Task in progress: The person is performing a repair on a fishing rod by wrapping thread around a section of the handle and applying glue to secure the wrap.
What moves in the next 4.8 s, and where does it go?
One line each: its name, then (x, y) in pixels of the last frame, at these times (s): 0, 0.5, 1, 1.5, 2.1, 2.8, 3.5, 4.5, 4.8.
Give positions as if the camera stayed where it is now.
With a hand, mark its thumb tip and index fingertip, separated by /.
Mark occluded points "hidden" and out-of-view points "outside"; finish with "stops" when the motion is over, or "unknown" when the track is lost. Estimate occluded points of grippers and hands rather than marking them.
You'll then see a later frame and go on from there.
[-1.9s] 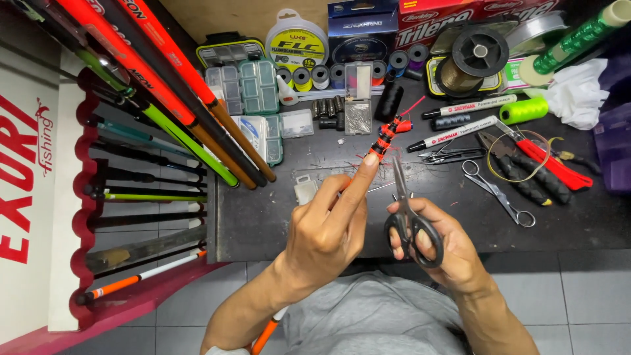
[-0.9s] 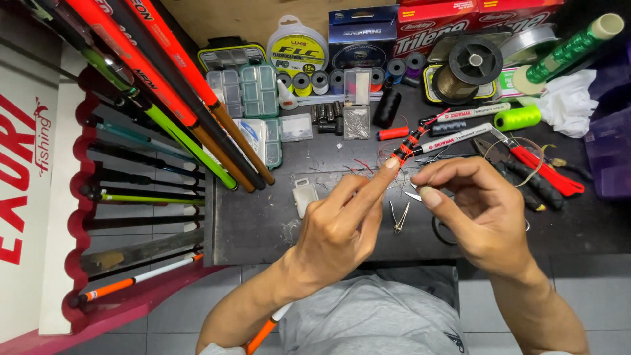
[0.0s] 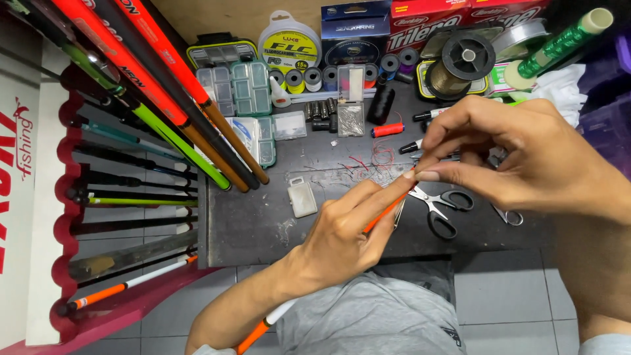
orange and white telescopic fishing rod: (365, 232) (356, 226) (352, 221) (357, 229) (359, 225) (365, 227) (310, 209) (327, 218) (347, 220)
loose piece of red thread: hidden hidden hidden hidden (408, 184) (438, 206) (373, 185) (360, 212) (360, 212)
small silver scissors: (501, 211) (501, 211) (501, 211) (501, 211) (501, 211) (501, 211) (501, 211) (473, 184) (475, 186)
left hand: (391, 206)/(411, 175) (388, 201)/(402, 169) (385, 197)/(392, 161) (388, 199)/(397, 167) (391, 193)/(395, 160) (400, 197)/(394, 160) (331, 171)/(315, 140) (341, 193)/(333, 168) (363, 202)/(348, 168)
right hand: (433, 175)/(432, 146) (456, 164)/(419, 126) (464, 152)/(459, 130) (457, 147)/(451, 140) (419, 205)/(421, 205) (464, 248)/(424, 229) (388, 189)/(386, 190) (482, 193)/(480, 183) (483, 199)/(492, 194)

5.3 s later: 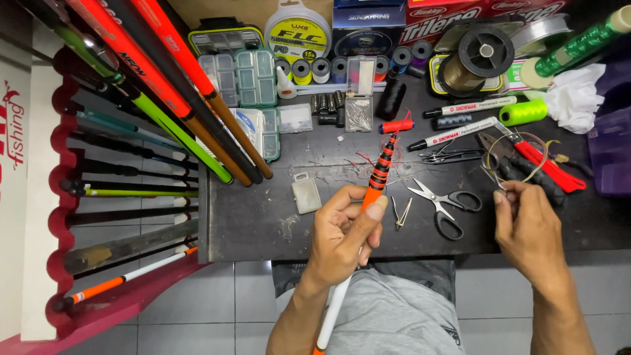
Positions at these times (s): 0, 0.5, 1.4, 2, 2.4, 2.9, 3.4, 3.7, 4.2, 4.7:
orange and white telescopic fishing rod: (361, 229) (375, 220) (374, 221) (379, 233) (377, 239) (383, 246) (386, 258) (382, 264) (378, 253) (375, 251)
small silver scissors: (496, 179) (570, 153) (502, 187) (514, 193) (501, 216) (520, 238) (543, 269) (528, 278) (514, 252) (480, 247)
left hand: (380, 206)/(381, 208) (403, 193)/(400, 190) (400, 200)/(410, 191) (414, 209)/(422, 191) (406, 215)/(417, 196) (411, 225)/(423, 207) (426, 239)/(426, 208) (426, 235)/(421, 217) (408, 227)/(415, 206) (402, 212)/(389, 188)
right hand: (500, 199)/(508, 188) (492, 163)/(514, 155) (422, 173)/(432, 167) (428, 184)/(439, 178) (427, 190)/(435, 186) (432, 201)/(442, 198) (439, 209)/(448, 209) (458, 213)/(443, 205) (434, 203)/(439, 200) (430, 199)/(422, 191)

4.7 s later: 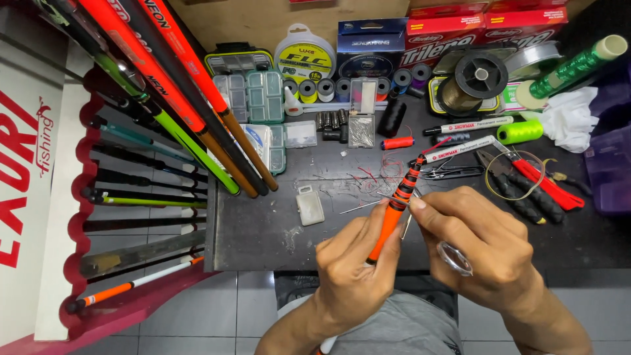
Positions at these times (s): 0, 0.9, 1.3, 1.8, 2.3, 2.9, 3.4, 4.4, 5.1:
small silver scissors: (444, 247) (479, 252) (447, 250) (488, 244) (473, 252) (484, 260) (476, 258) (482, 252) (457, 259)
left hand: (397, 225)/(385, 201) (401, 243)/(417, 230) (400, 219)/(386, 203) (407, 232)/(405, 216) (404, 238)/(408, 223) (413, 240)/(400, 222) (416, 241)/(408, 222) (409, 240)/(407, 225) (407, 233)/(398, 213)
right hand: (423, 212)/(415, 205) (432, 218)/(439, 216) (433, 218)/(417, 206) (436, 213)/(445, 212) (427, 219)/(435, 217) (434, 225)/(439, 223) (427, 222)/(434, 220) (430, 219)/(439, 217) (430, 218)/(421, 215)

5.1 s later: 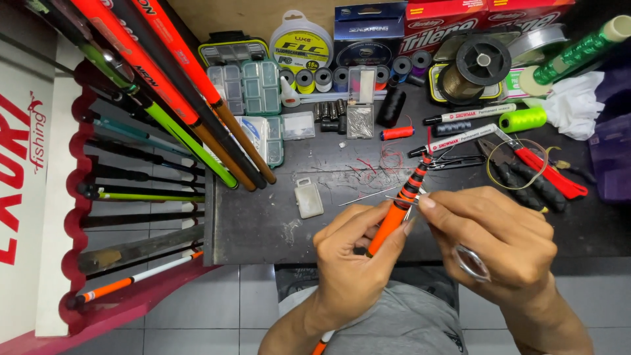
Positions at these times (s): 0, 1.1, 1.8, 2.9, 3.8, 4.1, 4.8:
orange and white telescopic fishing rod: (371, 253) (350, 234) (356, 252) (352, 227) (350, 219) (351, 220) (360, 237)
small silver scissors: (458, 250) (482, 193) stops
black-handled pliers: (522, 174) (522, 174) (532, 186) (543, 211) (578, 167) (534, 178) (556, 145)
thin yellowish coiled band: (518, 164) (518, 164) (518, 164) (536, 193) (507, 190) (507, 190) (505, 161)
left hand: (407, 224)/(398, 204) (386, 189)/(372, 210) (400, 212)/(384, 222) (373, 180)/(369, 162) (384, 190)/(366, 158) (385, 191)/(368, 156) (398, 214)/(390, 173)
right hand: (431, 209)/(421, 206) (483, 199)/(489, 195) (513, 196)/(547, 179) (539, 221)/(568, 184) (581, 193)/(568, 177) (526, 193)/(551, 195) (546, 154)/(558, 168)

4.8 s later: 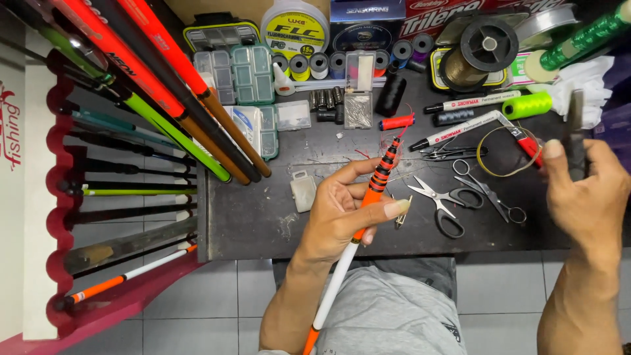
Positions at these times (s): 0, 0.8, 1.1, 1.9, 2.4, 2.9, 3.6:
orange and white telescopic fishing rod: (359, 235) (362, 248) (360, 248) (358, 248) (349, 241) (338, 228) (349, 225)
black-handled pliers: (576, 141) (435, 228) (433, 230) (432, 231) (446, 226) (503, 195) (514, 179)
left hand: (399, 211)/(389, 167) (405, 229)/(415, 179) (404, 227)/(414, 178) (378, 188)/(403, 195) (364, 178)/(393, 180) (358, 195)/(359, 196) (366, 191)/(368, 198)
right hand: (551, 143)/(562, 158) (426, 244)/(421, 243) (423, 246)/(424, 249) (418, 244)/(453, 256) (431, 236)/(462, 250) (495, 210)/(529, 222) (504, 188)/(521, 181)

